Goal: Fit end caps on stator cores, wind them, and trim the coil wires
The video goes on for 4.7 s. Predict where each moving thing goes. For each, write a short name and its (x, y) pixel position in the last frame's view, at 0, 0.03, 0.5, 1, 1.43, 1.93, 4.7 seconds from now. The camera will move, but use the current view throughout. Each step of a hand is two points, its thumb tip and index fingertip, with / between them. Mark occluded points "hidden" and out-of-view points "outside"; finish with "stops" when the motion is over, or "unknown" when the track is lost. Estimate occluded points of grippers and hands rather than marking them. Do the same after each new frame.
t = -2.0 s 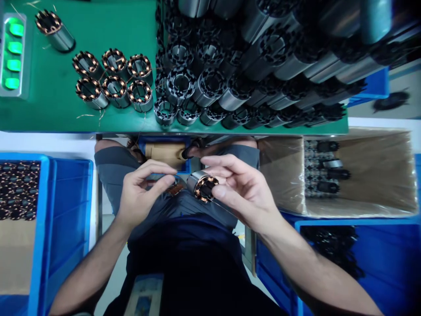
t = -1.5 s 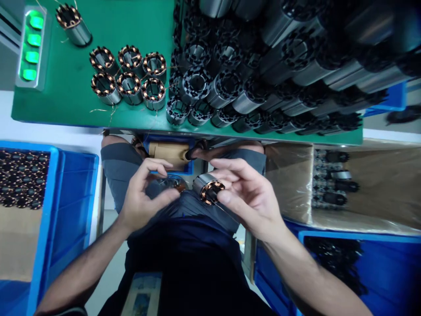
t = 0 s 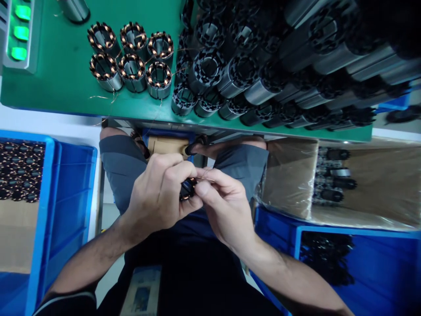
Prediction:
copper-wound stator: (187, 188) (188, 188) (193, 190) (202, 204) (204, 197) (200, 194) (87, 57)
copper-wound stator: (74, 8) (74, 8) (74, 8) hidden hidden hidden (205, 181)
left hand: (211, 189)/(196, 174) (210, 190)/(197, 174) (190, 177)/(199, 178) (208, 216)/(221, 197) (199, 203)/(220, 206) (200, 200)/(216, 197) (185, 196)/(205, 204)
right hand: (191, 186)/(190, 174) (193, 184)/(191, 179) (206, 194)/(212, 198) (224, 207)/(225, 210) (226, 216)/(224, 217) (250, 179)/(241, 190) (213, 188)/(209, 173)

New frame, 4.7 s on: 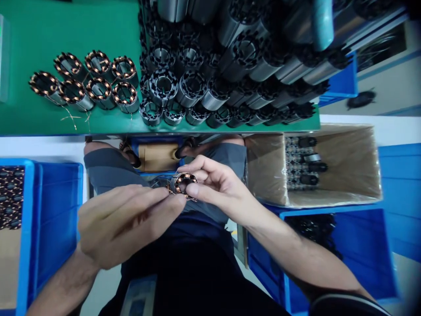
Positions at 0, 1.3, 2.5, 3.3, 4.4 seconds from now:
copper-wound stator: (184, 184) (192, 174) (179, 196) (169, 194) (182, 206)
left hand: (161, 200)/(176, 205) (181, 191)/(176, 178) (187, 198)/(188, 181) (188, 191)/(176, 181) (190, 212)/(194, 204)
right hand: (181, 190)/(180, 177) (188, 183)/(197, 165) (181, 188)/(188, 186) (177, 197)/(178, 179) (207, 211)/(206, 206)

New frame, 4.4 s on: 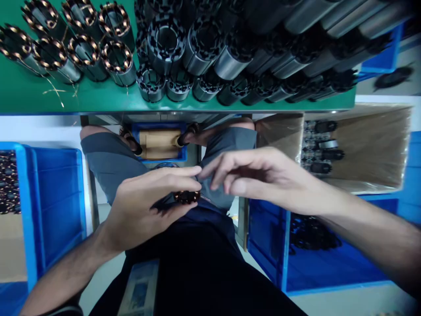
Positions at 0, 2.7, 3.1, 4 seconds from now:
copper-wound stator: (184, 195) (87, 199) (125, 189) (145, 165)
teal-handled wire cutters: hidden (182, 207) (173, 190) (178, 170)
left hand: (193, 201)/(199, 193) (113, 194)/(91, 207) (149, 185)/(128, 195) (143, 159)/(149, 164)
right hand: (215, 201)/(211, 195) (170, 210)/(145, 201) (176, 200)/(144, 182) (173, 175)/(158, 158)

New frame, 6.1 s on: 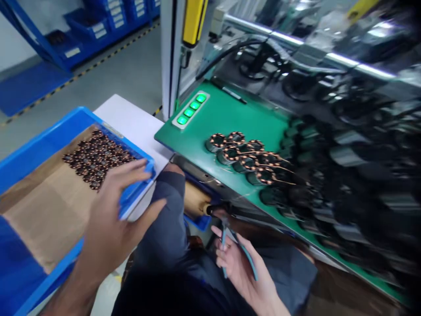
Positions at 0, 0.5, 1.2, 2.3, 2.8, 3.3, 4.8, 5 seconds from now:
copper-wound stator: (214, 144) (212, 136) (234, 243) (248, 239) (87, 187) (80, 202) hidden hidden
copper-wound stator: (228, 154) (228, 154) (228, 154) (228, 154) (228, 154) (228, 154) (235, 252) (229, 243)
teal-handled wire cutters: (232, 244) (232, 270) (260, 271) (263, 262) (234, 251) hidden (261, 278) (260, 266)
left hand: (155, 199)/(146, 176) (221, 146)/(213, 144) (250, 251)/(239, 249) (261, 251)/(250, 245) (98, 196)/(87, 193) (99, 200)/(87, 194) (256, 265)/(244, 264) (252, 264)/(240, 255)
right hand: (230, 234)/(215, 234) (229, 261)/(212, 247) (250, 281)/(246, 238) (243, 260)/(270, 240) (230, 259)/(227, 235) unknown

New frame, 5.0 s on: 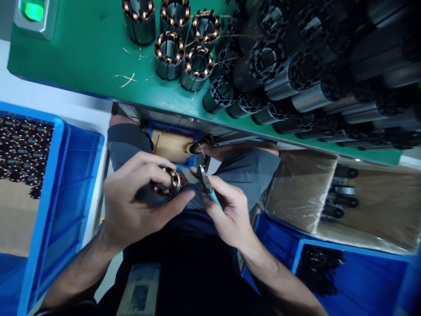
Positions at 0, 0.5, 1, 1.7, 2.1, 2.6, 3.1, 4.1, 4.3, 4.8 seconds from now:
copper-wound stator: (165, 182) (179, 169) (128, 158) outside hidden hidden hidden hidden hidden hidden
copper-wound stator: (139, 18) (139, 18) (139, 18) (139, 18) (132, 22) (161, 159) (174, 182) (175, 166) (181, 165) (153, 155)
teal-handled wire cutters: (209, 186) (200, 189) (195, 167) (191, 172) (188, 185) (208, 187) (210, 193) (203, 180) (202, 181) (198, 171)
left hand: (191, 191)/(174, 189) (189, 171)/(183, 172) (131, 159)/(130, 161) (15, 194)/outside (129, 54)/(123, 16) (176, 164)/(165, 162) (194, 187)/(180, 192) (185, 171)/(175, 170) (197, 173)/(185, 167) (158, 153)/(153, 158)
right hand: (202, 199)/(185, 172) (190, 191)/(193, 162) (191, 179)/(193, 147) (187, 180)/(187, 157) (187, 193)/(179, 167) (205, 197)/(190, 173) (206, 203)/(185, 174) (198, 194)/(193, 158) (193, 189)/(196, 156) (192, 180)/(188, 150)

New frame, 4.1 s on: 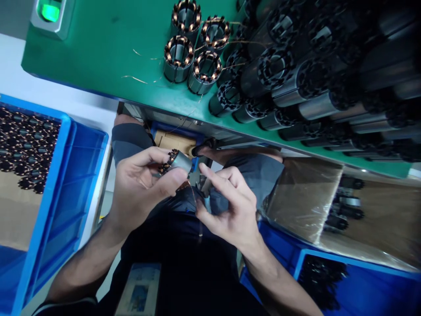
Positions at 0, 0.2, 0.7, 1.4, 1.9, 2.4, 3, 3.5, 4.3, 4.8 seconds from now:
copper-wound stator: (178, 167) (184, 167) (157, 155) outside hidden hidden hidden hidden hidden hidden
copper-wound stator: (178, 58) (178, 58) (178, 58) (178, 58) (174, 61) (184, 167) (179, 185) (186, 168) (188, 168) outside
teal-handled wire cutters: (205, 183) (204, 184) (200, 173) (187, 178) (188, 192) (221, 197) (215, 198) (205, 186) (208, 183) (196, 174)
left hand: (188, 172)/(178, 172) (200, 175)/(189, 169) (162, 153)/(156, 158) (10, 181)/(7, 193) (158, 88)/(159, 63) (199, 175)/(196, 173) (199, 197)/(187, 196) (197, 166)/(188, 172) (198, 164)/(192, 169) outside
right hand: (200, 196)/(197, 161) (195, 191)/(200, 159) (194, 182)/(191, 152) (185, 186)/(185, 158) (186, 199)/(177, 170) (215, 204)/(202, 177) (210, 207)/(190, 182) (199, 194)/(194, 165) (196, 189)/(201, 159) (187, 182)/(191, 157)

